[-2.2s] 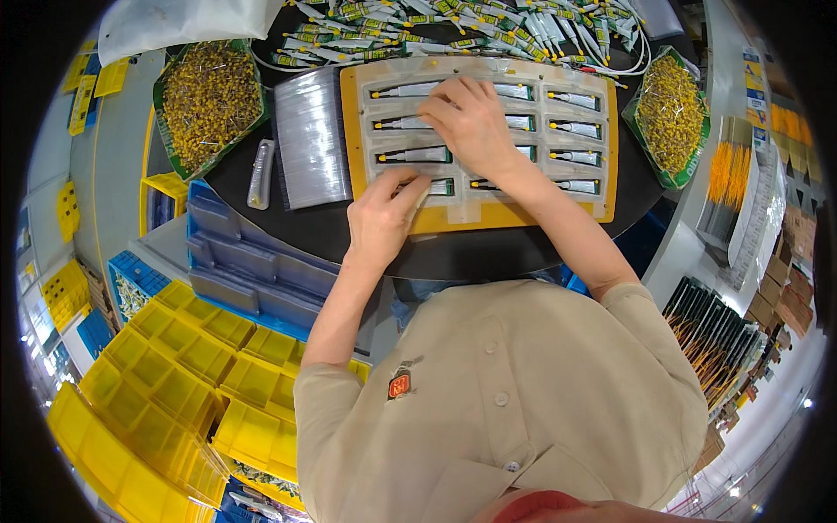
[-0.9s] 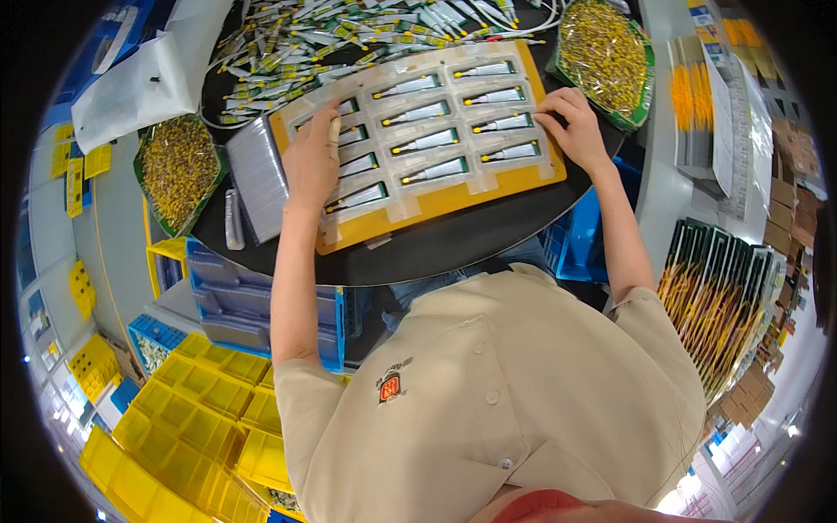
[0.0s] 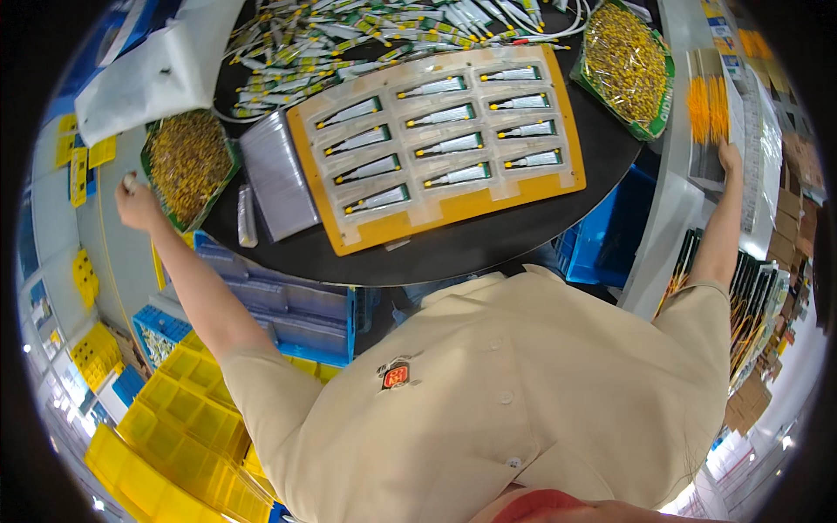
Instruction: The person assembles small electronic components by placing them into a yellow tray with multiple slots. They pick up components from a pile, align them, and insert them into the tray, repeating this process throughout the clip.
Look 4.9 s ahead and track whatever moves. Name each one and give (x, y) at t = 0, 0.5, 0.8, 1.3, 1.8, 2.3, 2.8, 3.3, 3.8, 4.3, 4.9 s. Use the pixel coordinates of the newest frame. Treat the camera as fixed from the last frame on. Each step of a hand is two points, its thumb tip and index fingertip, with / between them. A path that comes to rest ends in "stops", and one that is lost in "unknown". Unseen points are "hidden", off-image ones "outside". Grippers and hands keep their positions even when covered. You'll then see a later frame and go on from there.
round black turntable: (418, 78) (418, 78) (418, 78) (418, 78) (412, 38) (403, 51) (392, 43) (405, 47) stops
yellow slotted tray: (441, 141) (441, 141) (441, 141) (441, 141) (422, 137) outside outside outside outside outside hidden
printed backing card: (735, 111) (753, 112) (486, 141) (450, 164) (428, 164) outside outside outside outside outside hidden
printed backing card: hidden hidden hidden hidden hidden (626, 37) (531, 132) (454, 176) (663, 295) (749, 328) (760, 340)
small stack of clear plastic blisters: hidden hidden hidden hidden hidden (583, 178) (583, 178) (583, 178) (240, 221) (239, 209) (405, 184)
left hand: (128, 174)/(130, 175) (161, 185)/(138, 193) (192, 156)/(176, 144) (413, 142)/(392, 101) (395, 127)/(371, 92) (434, 287)/(441, 284) (359, 265)/(361, 253) (309, 274)/(322, 285) (240, 204)/(229, 193) (234, 184)/(245, 179) (412, 178)/(402, 180)
right hand: (716, 129)/(726, 136) (767, 160)/(768, 148) (598, 221)/(579, 216) (649, 144)/(647, 132) (631, 131)/(624, 127) (567, 244)/(560, 245) (559, 108)/(557, 80) (475, 140)/(448, 113) (747, 213)/(752, 213) (736, 387)/(733, 395) (435, 189)/(430, 171)

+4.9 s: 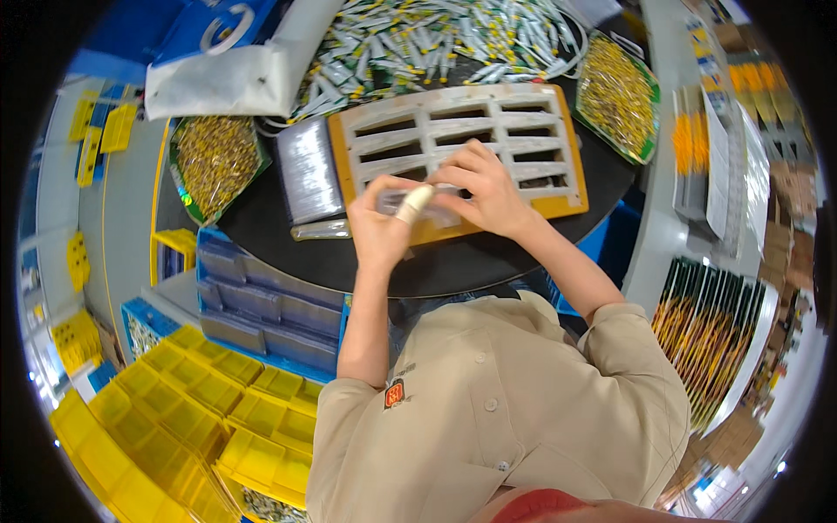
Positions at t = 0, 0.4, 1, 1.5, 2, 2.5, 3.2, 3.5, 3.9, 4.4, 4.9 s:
small stack of clear plastic blisters: (412, 203) (383, 198) (409, 245) (419, 201) (441, 180) (450, 205) (449, 221) (449, 219) (474, 255) (483, 162) (510, 167)
left hand: (425, 187)/(415, 189) (376, 173)/(371, 184) (403, 224)/(400, 229) (417, 174)/(412, 192) (446, 156)/(442, 170) (453, 186)/(448, 193) (454, 203)/(447, 212) (454, 200)/(449, 211) (477, 240)/(472, 237) (492, 145)/(481, 155) (516, 151)/(509, 153)
right hand: (442, 201)/(440, 184) (389, 146)/(386, 135) (403, 179)/(403, 169) (434, 181)/(432, 167) (462, 152)/(456, 141) (472, 198)/(468, 183) (476, 202)/(481, 195) (480, 175)/(469, 156) (491, 186)/(479, 166) (510, 155)/(506, 153) (537, 102)/(535, 86)

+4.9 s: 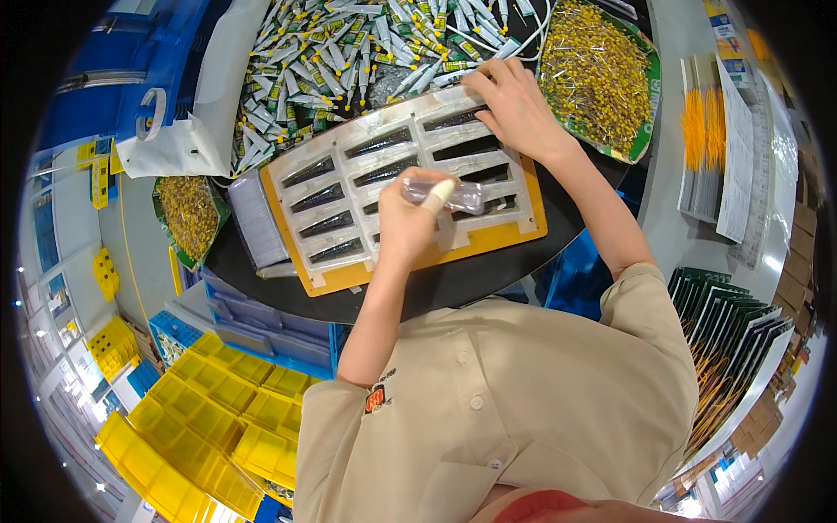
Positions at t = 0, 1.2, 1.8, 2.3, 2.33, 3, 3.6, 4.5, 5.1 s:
small stack of clear plastic blisters: (445, 195) (457, 240) (241, 254) (240, 265) stops
glue tube with yellow cap: hidden hidden (457, 49) (469, 107) (469, 115) (461, 118) (454, 120) stops
glue tube with yellow cap: hidden hidden hidden hidden hidden (316, 145) (316, 200) stops
glue tube with yellow cap: hidden hidden hidden hidden hidden (374, 144) (315, 162) (308, 172) (308, 172)
glue tube with yellow cap: hidden hidden hidden hidden hidden hidden (277, 150) (326, 225) (326, 225)
glue tube with yellow cap: hidden hidden hidden hidden hidden hidden hidden (316, 240) (340, 250)
glue tube with yellow cap: hidden hidden hidden hidden hidden hidden hidden (343, 155) (383, 142)
left hand: (449, 176)/(443, 178) (460, 220)/(455, 227) (230, 251)/(225, 250) (300, 95)/(322, 76) (303, 89)/(325, 72) (315, 156)/(313, 141) (281, 145)/(278, 140) (321, 246)/(313, 234) (267, 171)/(274, 153)
right hand: (477, 105)/(470, 86) (484, 230)/(481, 219) (455, 47)/(459, 41) (515, 108)/(498, 98) (514, 112)/(494, 102) (415, 135)/(396, 131) (340, 155)/(328, 148) (351, 170)/(341, 168) (440, 154)/(434, 150)

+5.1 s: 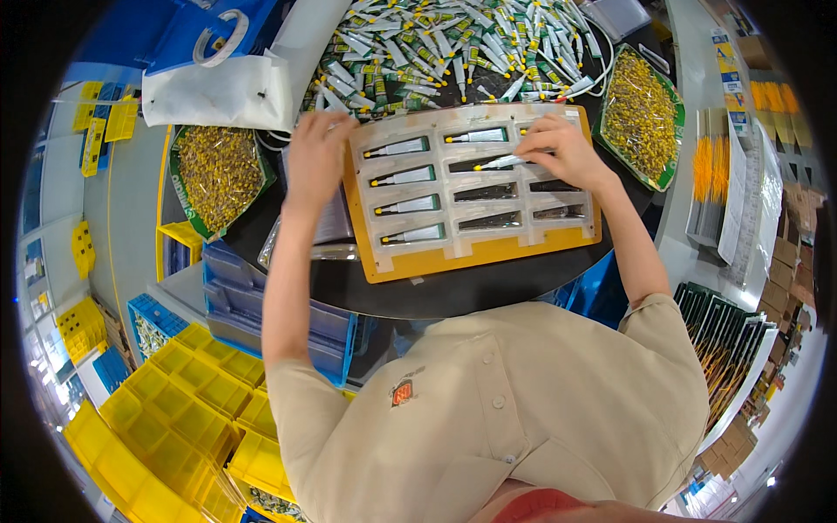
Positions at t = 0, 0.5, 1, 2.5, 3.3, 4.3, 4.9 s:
glue tube with yellow cap: hidden (475, 203) (491, 221) stops
glue tube with yellow cap: hidden hidden (479, 81) (551, 158) stops
bunch of yellow-headed pins: hidden hidden hidden hidden (647, 132) (659, 119) (508, 124)
left hand: (336, 140)/(351, 122) (448, 212)/(489, 197) (479, 157)/(487, 136) (531, 138)/(536, 101) (616, 124)/(628, 92) (651, 122)/(654, 117) (493, 139)/(496, 131)
right hand: (525, 158)/(521, 154) (467, 121)/(462, 103) (484, 85)/(480, 80) (557, 192)/(554, 182) (644, 137)/(647, 125) (669, 123)/(665, 109) (521, 124)/(509, 108)

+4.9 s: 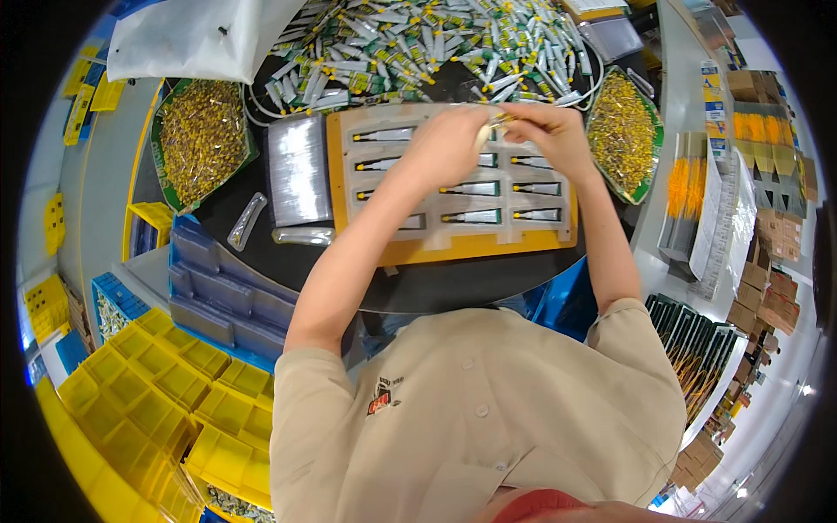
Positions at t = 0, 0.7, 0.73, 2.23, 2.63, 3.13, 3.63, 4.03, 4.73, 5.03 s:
bunch of yellow-headed pins: (498, 124) (362, 182) (365, 182) (405, 193) (456, 170) (463, 181) (460, 235) (365, 239) (149, 160) hidden
left hand: (482, 136)/(485, 130) (359, 200)/(371, 204) (361, 202)/(373, 206) (386, 200)/(393, 190) (446, 186)/(452, 180) (460, 195)/(472, 199) (460, 241)/(465, 251) (357, 239)/(357, 256) (147, 156)/(144, 156) (195, 148)/(195, 145)
right hand: (510, 125)/(500, 108) (414, 157)/(408, 150) (416, 163)/(409, 155) (502, 165)/(502, 159) (544, 159)/(542, 149) (543, 184)/(543, 170) (482, 243)/(468, 232) (429, 213)/(427, 203) (417, 224)/(413, 215) (476, 189)/(475, 180)

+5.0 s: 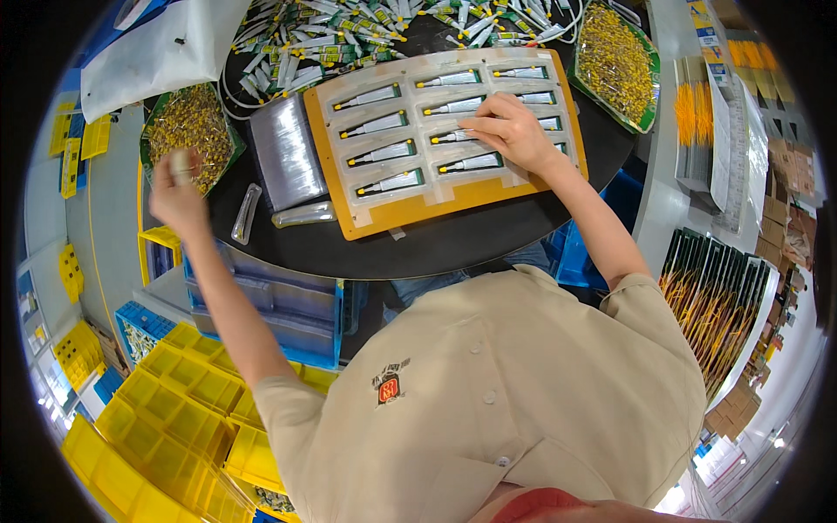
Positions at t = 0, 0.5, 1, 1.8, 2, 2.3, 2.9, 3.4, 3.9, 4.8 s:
round black turntable: (412, 52) (412, 52) (412, 52) (412, 52) (412, 52) (412, 52) (412, 52) (415, 47) (411, 55) (469, 58)
yellow slotted tray: (451, 137) (451, 137) (451, 137) (451, 137) (451, 137) (451, 137) (451, 137) (436, 140) (266, 145) hidden
printed backing card: hidden hidden hidden hidden hidden hidden hidden hidden (612, 50) (526, 180)
printed backing card: hidden hidden (721, 135) (743, 120) (758, 159) (718, 156) (450, 155) (434, 165) (238, 151) hidden
left hand: (182, 157)/(182, 155) (426, 180)/(430, 169) (319, 148)/(317, 133) (530, 148)/(532, 139) (536, 140)/(539, 131) (450, 122)/(455, 100) (418, 134)/(403, 95) (407, 116)/(386, 72) (439, 295)/(445, 295) (190, 215)/(205, 218)
right hand: (471, 136)/(467, 127) (512, 129)/(510, 114) (623, 68)/(625, 58) (743, 146)/(746, 134) (745, 171)/(753, 156) (683, 194)/(692, 178) (556, 198)/(556, 181) (619, 151)/(612, 145) (592, 185)/(586, 181) (477, 129)/(484, 124)

